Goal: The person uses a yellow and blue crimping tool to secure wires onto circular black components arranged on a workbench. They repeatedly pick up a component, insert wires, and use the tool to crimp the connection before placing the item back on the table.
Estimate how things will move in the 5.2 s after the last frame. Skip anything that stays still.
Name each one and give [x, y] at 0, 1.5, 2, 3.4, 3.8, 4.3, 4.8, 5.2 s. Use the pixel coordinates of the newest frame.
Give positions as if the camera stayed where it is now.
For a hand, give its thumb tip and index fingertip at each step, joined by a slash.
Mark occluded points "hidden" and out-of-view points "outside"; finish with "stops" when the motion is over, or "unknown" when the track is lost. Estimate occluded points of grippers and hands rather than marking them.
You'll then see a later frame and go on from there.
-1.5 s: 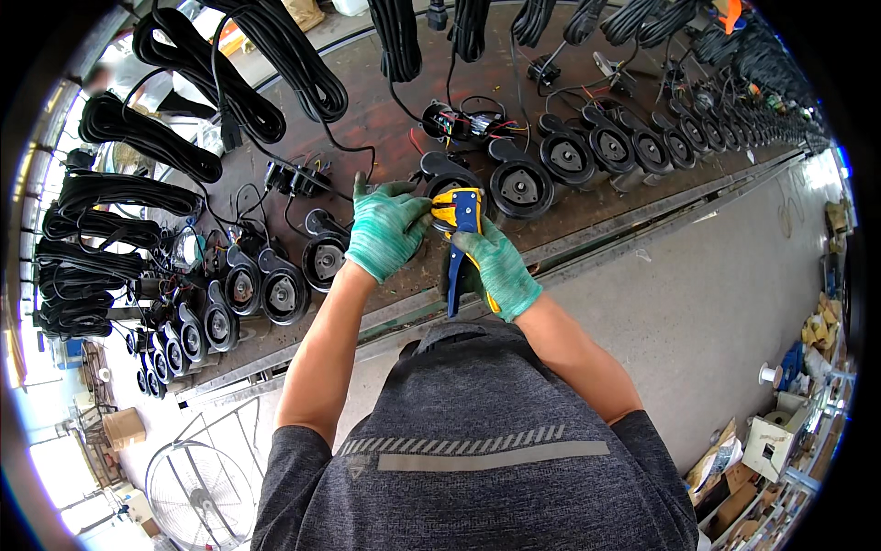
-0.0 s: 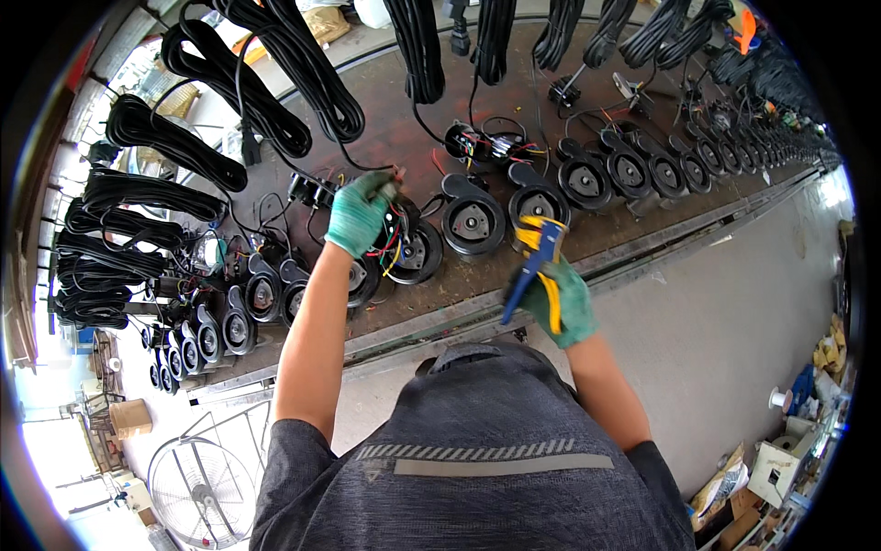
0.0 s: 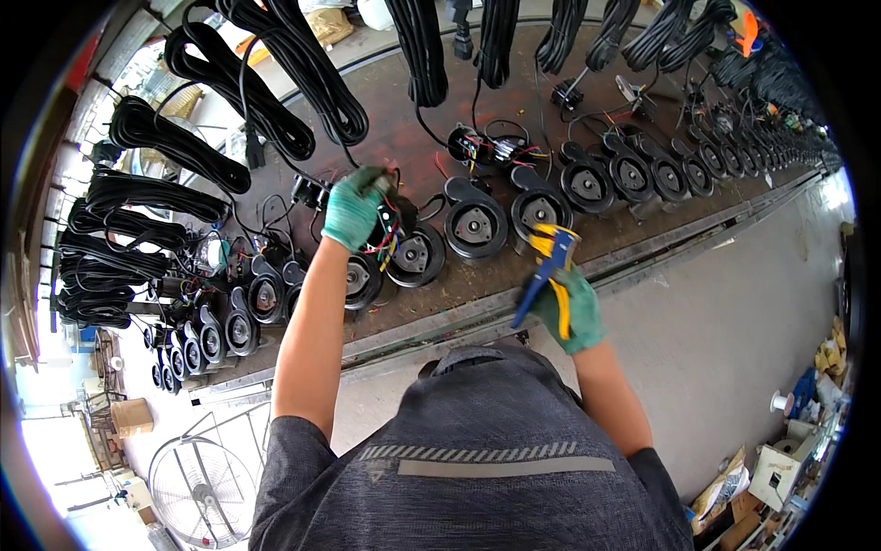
yellow and blue crimping tool: [555, 259] [642, 305] [635, 306] [505, 238] [507, 238] [524, 223] [524, 226] [531, 221]
black boxy wired component: [392, 218] hidden [390, 181] stops
round black wired component: hidden [470, 193] [446, 164] [468, 239] [471, 233] [484, 238] stops
left hand: [386, 182]/[389, 172] [455, 193]/[466, 172] [434, 153]/[441, 143] [458, 229]/[447, 200] [464, 199]/[467, 188] [480, 214]/[480, 199] [485, 224]/[486, 208] [489, 224]/[489, 208]
right hand: [555, 271]/[541, 258] [644, 308]/[637, 300] [636, 312]/[630, 302] [496, 262]/[494, 225] [499, 260]/[496, 230] [523, 234]/[506, 229] [522, 244]/[509, 238] [527, 241]/[514, 240]

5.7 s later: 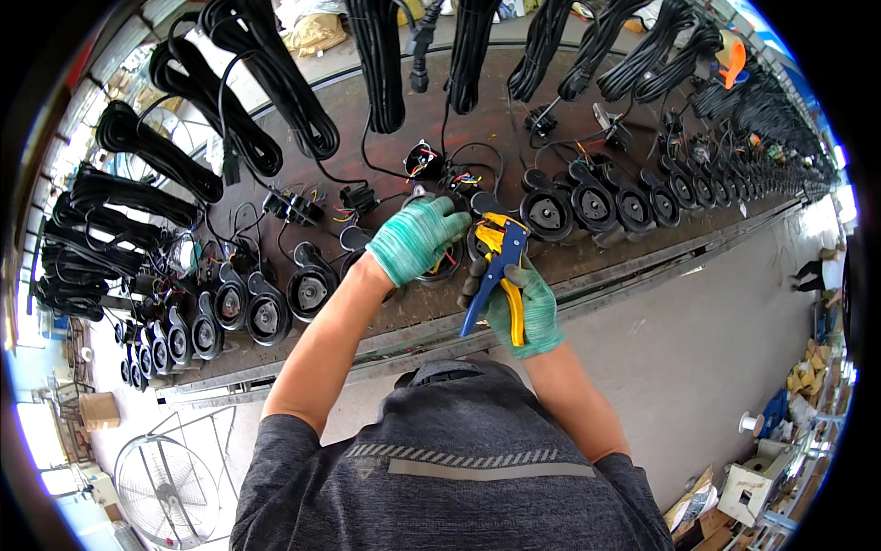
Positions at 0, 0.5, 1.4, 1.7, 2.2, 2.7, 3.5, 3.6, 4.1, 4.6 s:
yellow and blue crimping tool: [507, 252] [596, 265] [607, 364] [602, 338] [551, 293] [480, 243] [488, 268] [493, 269] [492, 270] [523, 272]
round black wired component: [438, 252] [382, 211] [391, 225] [391, 225] hidden hidden hidden hidden hidden hidden
black wired component with white connectors: [424, 163] [424, 163] [426, 168] [415, 146] [398, 217] [408, 223] stops
left hand: [449, 237]/[466, 217] [395, 191]/[398, 183] [425, 158]/[428, 153] [414, 152]/[416, 148] [430, 245]/[430, 231] [451, 264]/[454, 248] [451, 257]/[452, 242] [455, 261]/[456, 245] [453, 266]/[455, 252] [438, 234]/[438, 222]
right hand: [509, 270]/[493, 237] [575, 278]/[596, 253] [594, 366]/[607, 352] [587, 340]/[600, 326] [529, 310]/[538, 286] [457, 263]/[477, 219] [490, 276]/[480, 254] [494, 274]/[484, 254] [490, 277]/[482, 257] [521, 282]/[510, 257]

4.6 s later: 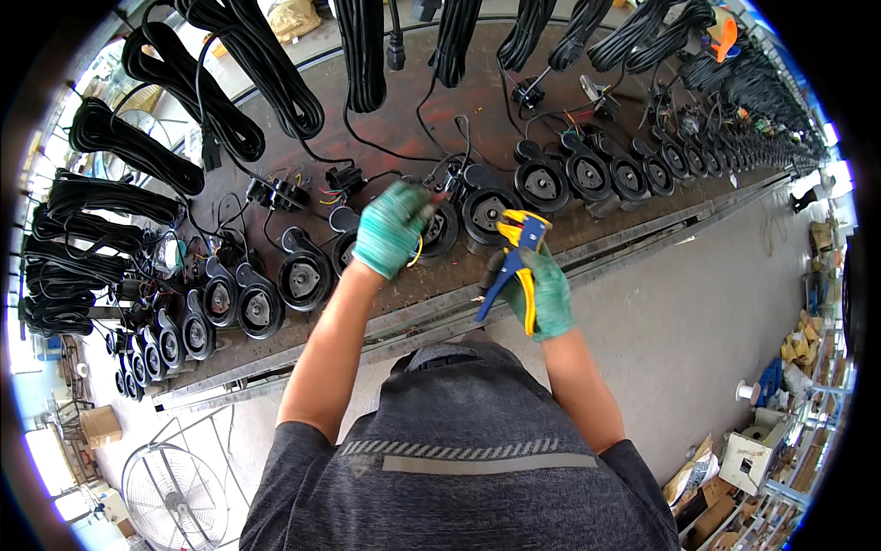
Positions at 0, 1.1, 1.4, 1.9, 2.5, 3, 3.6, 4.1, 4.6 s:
yellow and blue crimping tool: [523, 244] [574, 286] [528, 220] [544, 176] [544, 187] [573, 207] [567, 212] stops
black wired component with white connectors: [405, 204] [385, 141] [382, 130] stops
round black wired component: [453, 183] [424, 131] [461, 213] [503, 182] [523, 181] stops
left hand: [432, 209]/[432, 196] [389, 121]/[407, 121] [423, 191]/[445, 186] [487, 247]/[493, 203] [536, 206]/[534, 194] [514, 195]/[514, 185] [520, 211]/[521, 195] stops
right hand: [523, 254]/[509, 229] [553, 292]/[553, 282] [495, 231]/[515, 201] [515, 193]/[524, 174] [534, 193]/[532, 178] [578, 220]/[557, 201] [570, 226]/[555, 210] stops

